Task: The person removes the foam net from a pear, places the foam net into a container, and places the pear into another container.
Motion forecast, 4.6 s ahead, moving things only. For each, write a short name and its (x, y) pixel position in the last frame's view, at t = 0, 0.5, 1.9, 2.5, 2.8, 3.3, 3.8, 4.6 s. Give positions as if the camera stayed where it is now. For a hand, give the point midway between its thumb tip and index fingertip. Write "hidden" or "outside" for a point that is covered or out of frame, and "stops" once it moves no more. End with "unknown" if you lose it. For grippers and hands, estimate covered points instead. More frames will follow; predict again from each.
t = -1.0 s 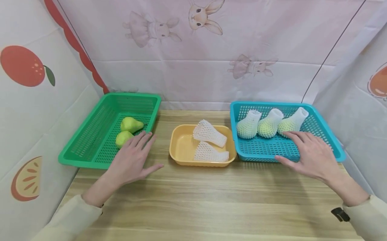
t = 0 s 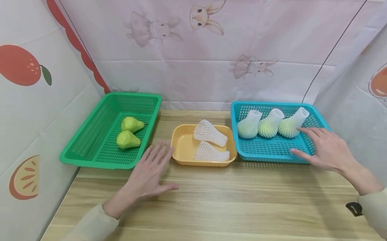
white foam net: (293, 123) (293, 123) (293, 123) (293, 123) (291, 123) (289, 122) (287, 123) (283, 125)
right hand: (292, 141) (297, 137) (302, 123) (299, 122) (295, 124) (291, 126) (286, 126) (282, 128)

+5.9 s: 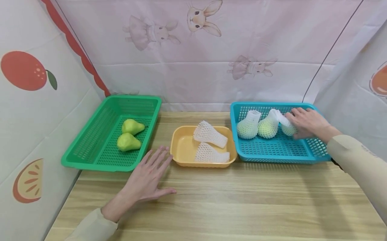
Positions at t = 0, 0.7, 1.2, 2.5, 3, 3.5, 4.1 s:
green pear: (288, 127) (293, 122) (290, 120) (290, 119) (276, 129) (264, 138) (253, 148)
white foam net: (286, 123) (290, 118) (287, 118) (288, 116) (275, 127) (265, 136) (255, 146)
right hand: (287, 127) (293, 123) (289, 122) (288, 122) (275, 128) (266, 138) (257, 148)

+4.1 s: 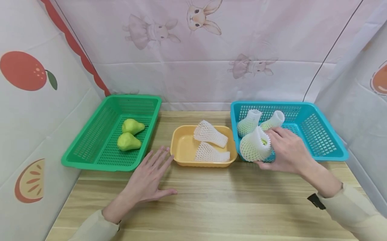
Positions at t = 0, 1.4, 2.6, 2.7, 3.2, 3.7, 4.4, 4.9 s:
green pear: (254, 147) (222, 182) (217, 194) (217, 194) (219, 193) (218, 194) (215, 188) (214, 181)
white foam net: (255, 145) (222, 180) (217, 193) (217, 193) (219, 191) (218, 192) (216, 186) (217, 180)
right hand: (257, 148) (223, 181) (216, 193) (216, 193) (219, 192) (219, 192) (218, 185) (216, 181)

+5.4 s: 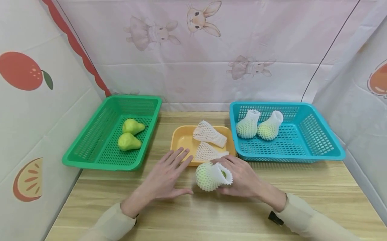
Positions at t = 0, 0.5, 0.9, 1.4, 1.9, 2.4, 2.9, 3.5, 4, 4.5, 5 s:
green pear: (209, 177) (207, 175) (207, 175) (206, 176) (206, 177) (205, 177) (201, 174) (203, 173) (206, 174) (208, 176) (209, 176)
left hand: (190, 175) (197, 175) (200, 176) (202, 178) (202, 177) (200, 176) (195, 174) (196, 171) (199, 172) (202, 174) (202, 176)
right hand: (211, 177) (209, 176) (208, 176) (208, 177) (207, 178) (211, 179) (213, 177) (206, 171) (204, 172) stops

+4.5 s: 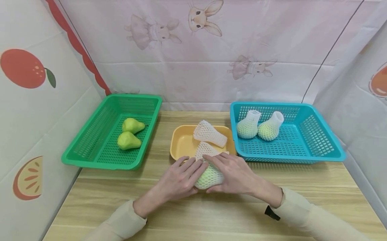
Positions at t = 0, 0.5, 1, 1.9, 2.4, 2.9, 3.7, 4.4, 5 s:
green pear: (208, 176) (209, 176) (211, 177) (211, 178) (210, 179) (208, 179) (202, 177) (191, 174) (176, 173)
white foam net: (211, 176) (212, 176) (214, 177) (214, 178) (213, 179) (213, 180) (213, 176) (216, 173) (214, 166)
left hand: (202, 174) (202, 176) (193, 174) (198, 176) (198, 176) (201, 176) (197, 176) (184, 173) (170, 172)
right hand: (203, 174) (204, 173) (207, 176) (207, 178) (207, 178) (206, 176) (208, 174) (214, 172) (215, 165)

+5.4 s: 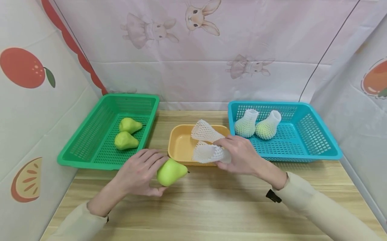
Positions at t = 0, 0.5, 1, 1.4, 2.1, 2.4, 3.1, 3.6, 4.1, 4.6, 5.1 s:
green pear: (171, 173) (171, 173) (171, 173) (171, 173) (167, 172) (162, 169) (143, 159) (130, 148) (121, 140) (123, 143) (127, 145)
white foam net: (211, 154) (207, 140) (208, 140) stops
left hand: (165, 173) (165, 172) (165, 172) (165, 172) (160, 171) (155, 168) (136, 157) (123, 148) (114, 140) (117, 145) (122, 147)
right hand: (211, 154) (207, 142) (208, 140) (211, 142) (213, 144) (217, 146) (225, 157) (228, 160) (233, 162) stops

